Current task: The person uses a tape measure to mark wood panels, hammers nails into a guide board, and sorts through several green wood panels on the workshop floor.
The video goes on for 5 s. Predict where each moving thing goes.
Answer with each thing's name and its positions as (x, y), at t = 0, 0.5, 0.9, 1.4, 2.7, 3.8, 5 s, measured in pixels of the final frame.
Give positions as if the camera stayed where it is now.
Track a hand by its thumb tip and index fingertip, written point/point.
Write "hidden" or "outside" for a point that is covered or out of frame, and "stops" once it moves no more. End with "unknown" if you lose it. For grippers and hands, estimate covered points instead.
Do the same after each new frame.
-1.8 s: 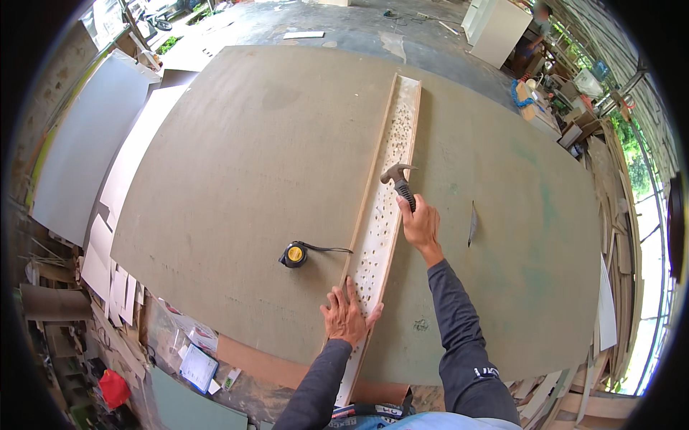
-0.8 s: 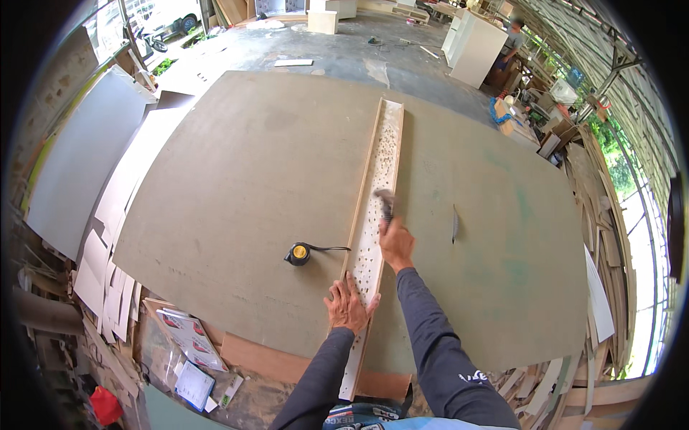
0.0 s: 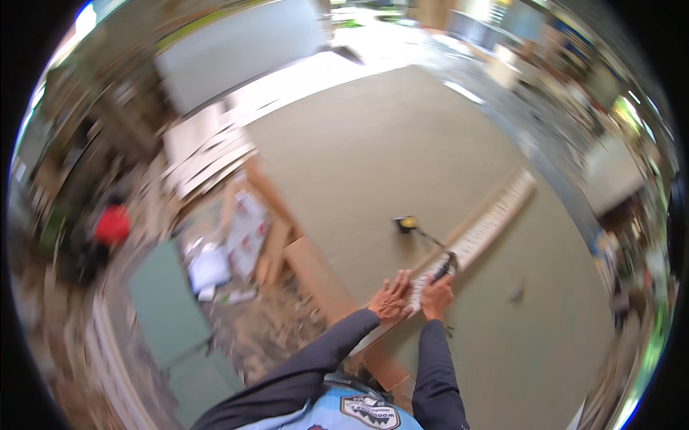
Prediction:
claw hammer with red and black handle: (445, 268) (424, 291) (424, 291) (424, 291) hidden hidden hidden
wide green panel: (207, 389) (207, 389) (207, 389) (207, 389) (207, 389) (207, 389) outside
left hand: (412, 308)/(412, 282) (305, 380)/(293, 371) outside outside (233, 411)/(231, 419) (218, 380)/(210, 380) (223, 372)/(215, 372)
right hand: (433, 277)/(447, 279) (398, 325)/(407, 312) (308, 376)/(304, 373) (264, 405)/(265, 403) (223, 365)/(224, 361) (225, 367)/(224, 362) (208, 362)/(209, 359)

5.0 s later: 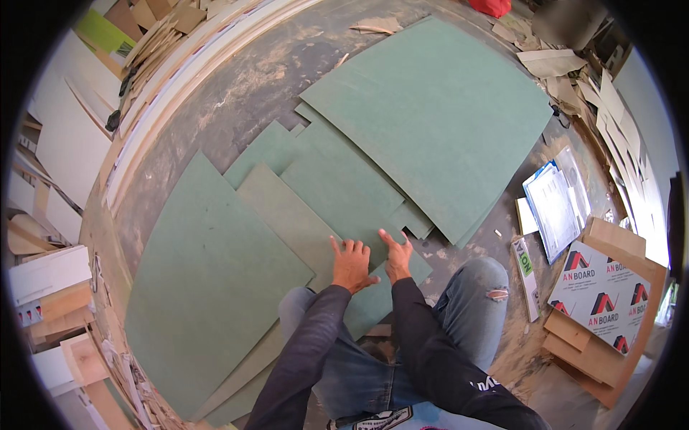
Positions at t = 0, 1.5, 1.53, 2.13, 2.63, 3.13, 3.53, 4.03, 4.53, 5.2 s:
long green panel: (307, 183) (309, 190) (310, 190) (319, 193) (316, 189) (316, 188) (308, 190) (315, 185) (323, 184) (321, 190)
long green panel: hidden (363, 175) (363, 175) (373, 250) (409, 190) (435, 183) (425, 163) (427, 135) (445, 128) (469, 127)
dusty grey-green panel: (289, 220) (266, 213) (267, 213) (270, 214) (268, 211) (269, 211) (264, 215) (270, 211) stops
left hand: (369, 271)/(360, 251) (343, 260)/(334, 241) (343, 260)/(334, 241) (342, 259)/(336, 241) (342, 255)/(335, 235) (343, 252)/(339, 237) (339, 258)/(331, 240) (344, 255)/(340, 239) (350, 253)/(345, 239) (351, 260)/(344, 249)
right hand: (381, 230)/(387, 229) (388, 196)/(399, 196) (389, 196)/(398, 195) (399, 224)/(403, 236) (493, 204)/(491, 218) (494, 241)/(495, 241) (442, 231)/(441, 240) (444, 230)/(446, 241) (485, 218)/(495, 219) (359, 231)/(362, 237)

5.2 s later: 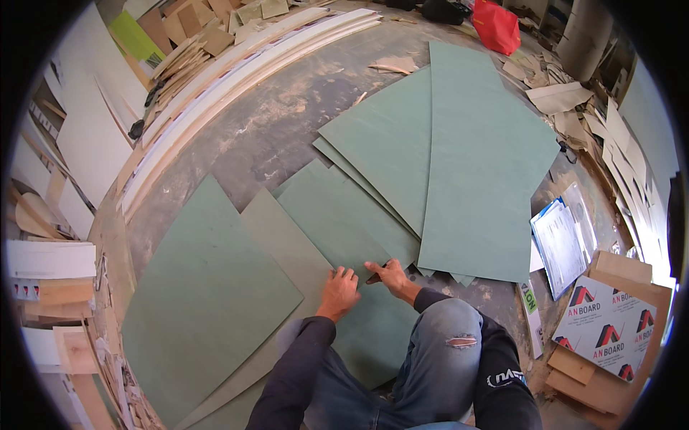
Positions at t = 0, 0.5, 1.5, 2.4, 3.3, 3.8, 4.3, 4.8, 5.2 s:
long green panel: (332, 224) (390, 204) (424, 203) (465, 182) (471, 185) (468, 177) (461, 154) (451, 108) (158, 136)
wide green panel: (205, 296) (201, 299) (214, 281) (214, 283) (205, 284) stops
dusty grey-green panel: (285, 242) (279, 249) (296, 243) (290, 245) (303, 250) (303, 250) (303, 250) hidden hidden
left hand: (356, 293)/(351, 282) (349, 314)/(345, 298) (357, 309)/(359, 294) (365, 311)/(366, 292) (371, 299)/(371, 279) (371, 291)/(366, 277) (403, 288)/(414, 298) (305, 328)/(304, 299) unknown
right hand: (366, 265)/(369, 271) (497, 147)/(502, 160) (506, 202)/(514, 201) (509, 280)/(519, 273) (528, 280)/(528, 283) (503, 272)/(521, 270) (492, 260)/(491, 258) (464, 329)/(429, 326) (533, 271)/(465, 279)

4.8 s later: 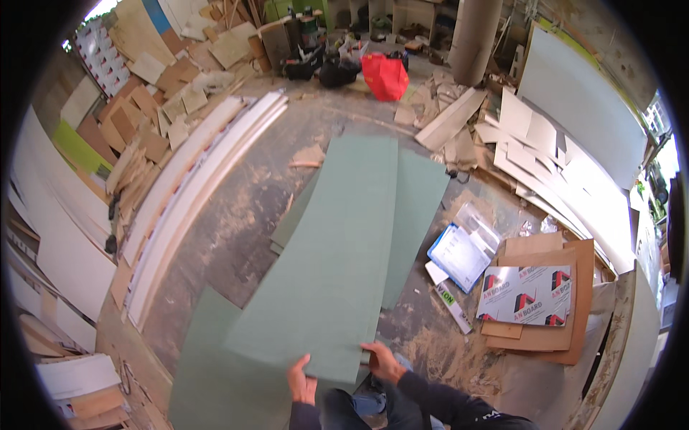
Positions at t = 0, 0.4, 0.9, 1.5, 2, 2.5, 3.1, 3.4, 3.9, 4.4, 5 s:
long green panel: (334, 258) (268, 334) (213, 392) (381, 416) hidden hidden hidden hidden hidden hidden hidden
long green panel: hidden (351, 392) outside hidden hidden hidden hidden hidden hidden hidden hidden
left hand: (308, 357)/(304, 348) outside outside outside outside outside unknown
right hand: (364, 341)/(355, 343) (376, 319)/(356, 325) (299, 358)/(296, 358) unknown

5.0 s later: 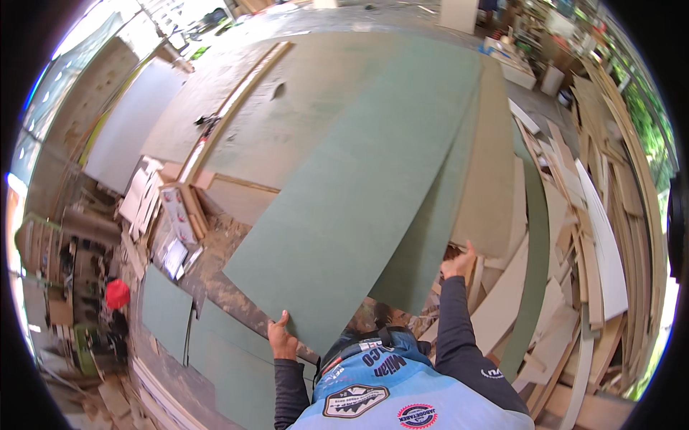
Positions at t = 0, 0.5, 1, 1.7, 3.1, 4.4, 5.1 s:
long green panel: (361, 188) (295, 243) (201, 276) (176, 301) (199, 240) (226, 213) (229, 206)
left hand: (286, 310)/(278, 309) (211, 371)/(208, 375) (152, 394)/(155, 380) (167, 402)/(166, 393) (184, 374)/(187, 373) (213, 348)/(211, 352) (213, 341)/(214, 344)
right hand: (465, 242)/(458, 240) (392, 225)/(388, 224) (294, 269)/(287, 258) (283, 241)/(281, 238) (261, 207)/(272, 198) (268, 187)/(280, 179) (273, 178)/(284, 170)

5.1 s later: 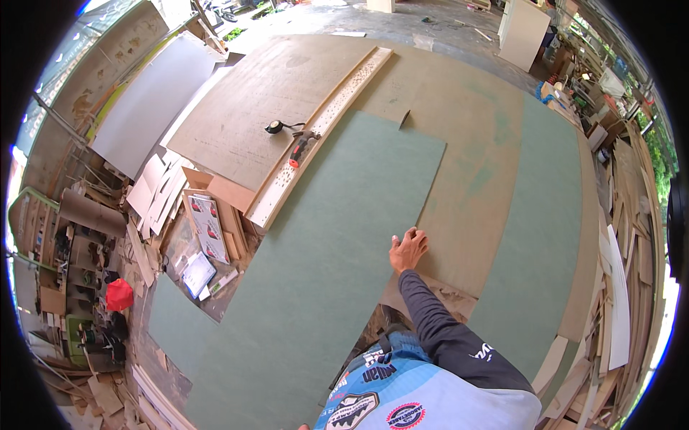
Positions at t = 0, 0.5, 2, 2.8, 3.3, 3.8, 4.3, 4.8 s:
long green panel: (323, 258) (328, 239) (349, 207) (356, 195) (364, 183) (364, 181) (374, 160) (378, 155)
left hand: (286, 406)/(283, 406) (293, 410)/(289, 411) (336, 352)/(341, 354) (362, 311)/(371, 313) (394, 269)/(397, 274) (321, 351)/(310, 356) (342, 310)/(338, 320) (342, 285)/(330, 273)
right hand: (396, 237)/(412, 231) (406, 214)/(421, 209) (408, 207)/(425, 197) (394, 234)/(419, 219) (413, 193)/(433, 182) (390, 249)/(414, 231) (409, 201)/(429, 187) (398, 210)/(414, 192)

